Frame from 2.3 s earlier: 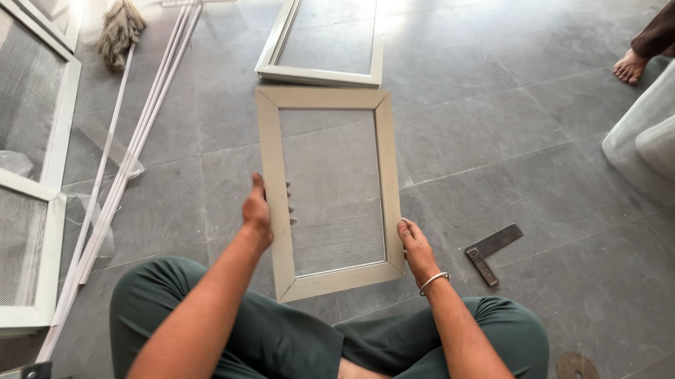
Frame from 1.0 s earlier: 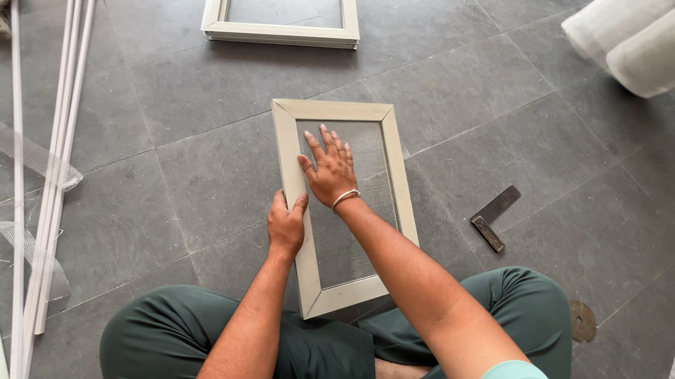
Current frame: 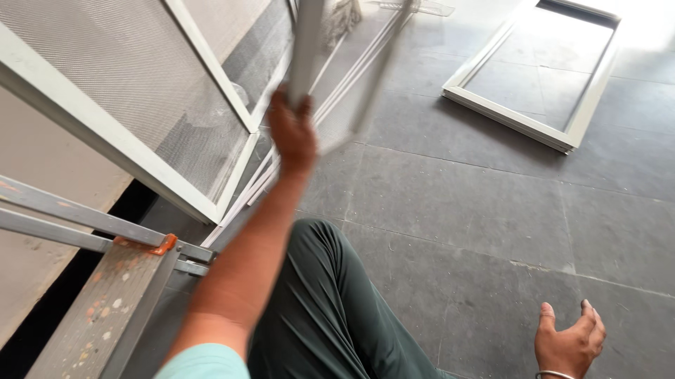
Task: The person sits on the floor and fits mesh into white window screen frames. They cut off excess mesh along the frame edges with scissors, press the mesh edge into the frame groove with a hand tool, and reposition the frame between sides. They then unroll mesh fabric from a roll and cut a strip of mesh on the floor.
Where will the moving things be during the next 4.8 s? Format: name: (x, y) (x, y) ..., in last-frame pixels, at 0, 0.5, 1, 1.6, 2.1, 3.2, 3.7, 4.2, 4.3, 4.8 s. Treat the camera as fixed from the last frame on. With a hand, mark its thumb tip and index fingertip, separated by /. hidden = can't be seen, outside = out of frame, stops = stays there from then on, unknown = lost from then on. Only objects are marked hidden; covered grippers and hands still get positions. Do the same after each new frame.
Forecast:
small white screen frame with mesh: (343, 58) (198, 58) (239, 89) (206, 104) (181, 121) (188, 111) stops
left hand: (307, 97)/(295, 88) (200, 104)/(185, 105) (236, 121)/(221, 122) (202, 148)/(177, 150) (184, 173)/(132, 166) (344, 194)/(340, 172) (335, 197)/(333, 193) (358, 187)/(338, 179) (362, 188)/(341, 181) (384, 185)/(363, 173)
right hand: (545, 305)/(588, 305) (551, 311)/(596, 310) (550, 307)/(595, 308) (537, 314)/(577, 310) (507, 298)/(541, 288) unknown

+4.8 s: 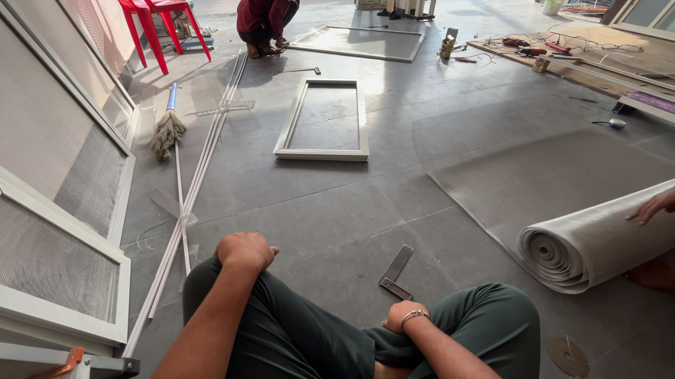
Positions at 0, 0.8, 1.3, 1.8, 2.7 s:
left hand: (275, 248)/(252, 249) (289, 255)/(261, 253) (307, 261)/(280, 259) (301, 265)/(273, 266) (307, 265)/(272, 261)
right hand: (383, 326)/(397, 319) (319, 304)/(331, 324) (335, 265)/(321, 275) (319, 313)/(338, 329) (319, 336)/(333, 345)

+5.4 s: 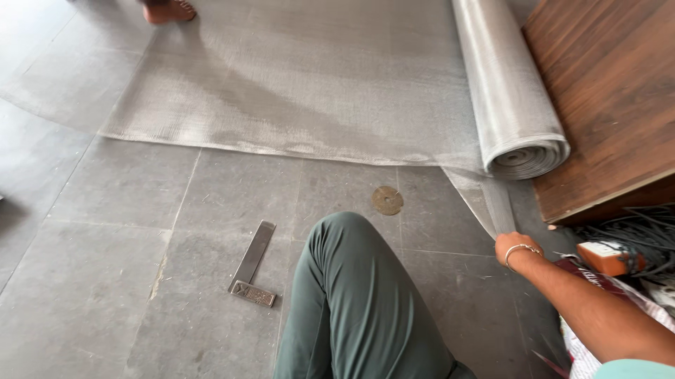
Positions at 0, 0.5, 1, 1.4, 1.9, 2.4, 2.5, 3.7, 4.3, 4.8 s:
metal try square: (251, 268) (251, 268) (251, 268) (251, 268) (242, 252) (267, 252) (274, 251) stops
narrow mesh strip: (499, 205) (491, 233) (472, 82) (86, 314) (48, 355) (65, 378) (67, 377) (138, 271) (120, 291) (116, 292)
wide mesh piece: (469, 195) (450, 238) (432, 100) outside outside outside outside outside outside outside
right hand: (507, 250)/(504, 248) (521, 302)/(518, 303) (440, 110)/(453, 85) outside/(185, 373) (275, 285)/(247, 263) (244, 283)/(247, 269) (244, 280)/(243, 262) (206, 270)/(200, 266) (197, 272)/(196, 279) (205, 244)/(214, 252)

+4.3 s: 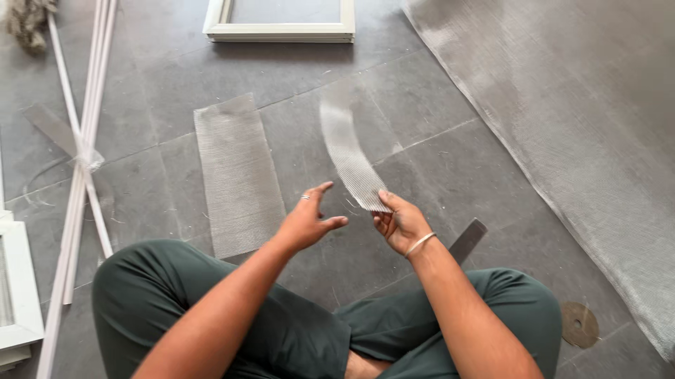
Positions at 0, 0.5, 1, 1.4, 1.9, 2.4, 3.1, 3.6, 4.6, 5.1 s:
narrow mesh strip: (344, 153) (341, 151) (412, 138) (361, 155) (379, 162) (379, 158) (356, 152) (357, 148) (353, 144) (364, 147)
left hand: (345, 219)/(329, 185) (345, 226)/(344, 234) unknown
right hand: (384, 191)/(378, 194) (407, 181)/(404, 192) (396, 185)/(388, 189) (372, 210)/(350, 218) (396, 190)/(380, 228) (360, 253)/(359, 236) (360, 244)/(360, 238) (361, 233)/(366, 227) (362, 228)/(374, 228) (363, 228)/(372, 219)

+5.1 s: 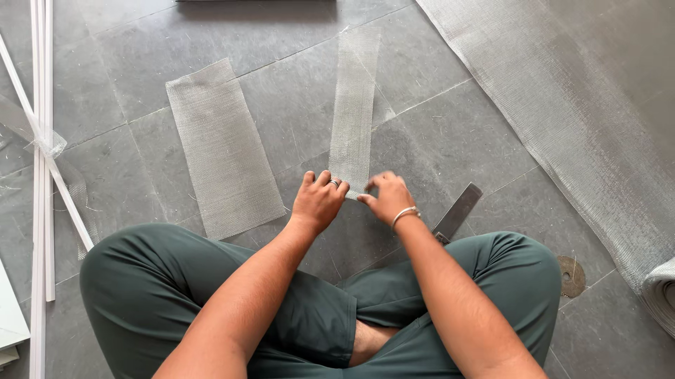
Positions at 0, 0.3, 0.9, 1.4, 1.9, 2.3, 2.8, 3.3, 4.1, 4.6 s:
narrow mesh strip: (353, 114) (355, 116) (350, 117) (345, 113) (342, 111) (342, 110) (342, 116) (345, 115) (342, 118) (341, 121)
left hand: (336, 193)/(337, 190) (341, 200)/(337, 195) (341, 201)/(332, 195) (331, 196)/(331, 193) (330, 195)/(328, 188) (332, 186)/(326, 182) (328, 195)/(328, 190) (327, 190)/(327, 185) (325, 196)/(325, 190) (327, 186)/(322, 183)
right hand: (357, 198)/(365, 188) (355, 204)/(355, 196) (354, 200)/(361, 197) (354, 202)/(352, 191) (353, 188)/(352, 186) (355, 184)/(359, 183) (355, 197)/(357, 190) (354, 184)/(357, 181) (350, 196)/(351, 188) (349, 187)/(350, 183)

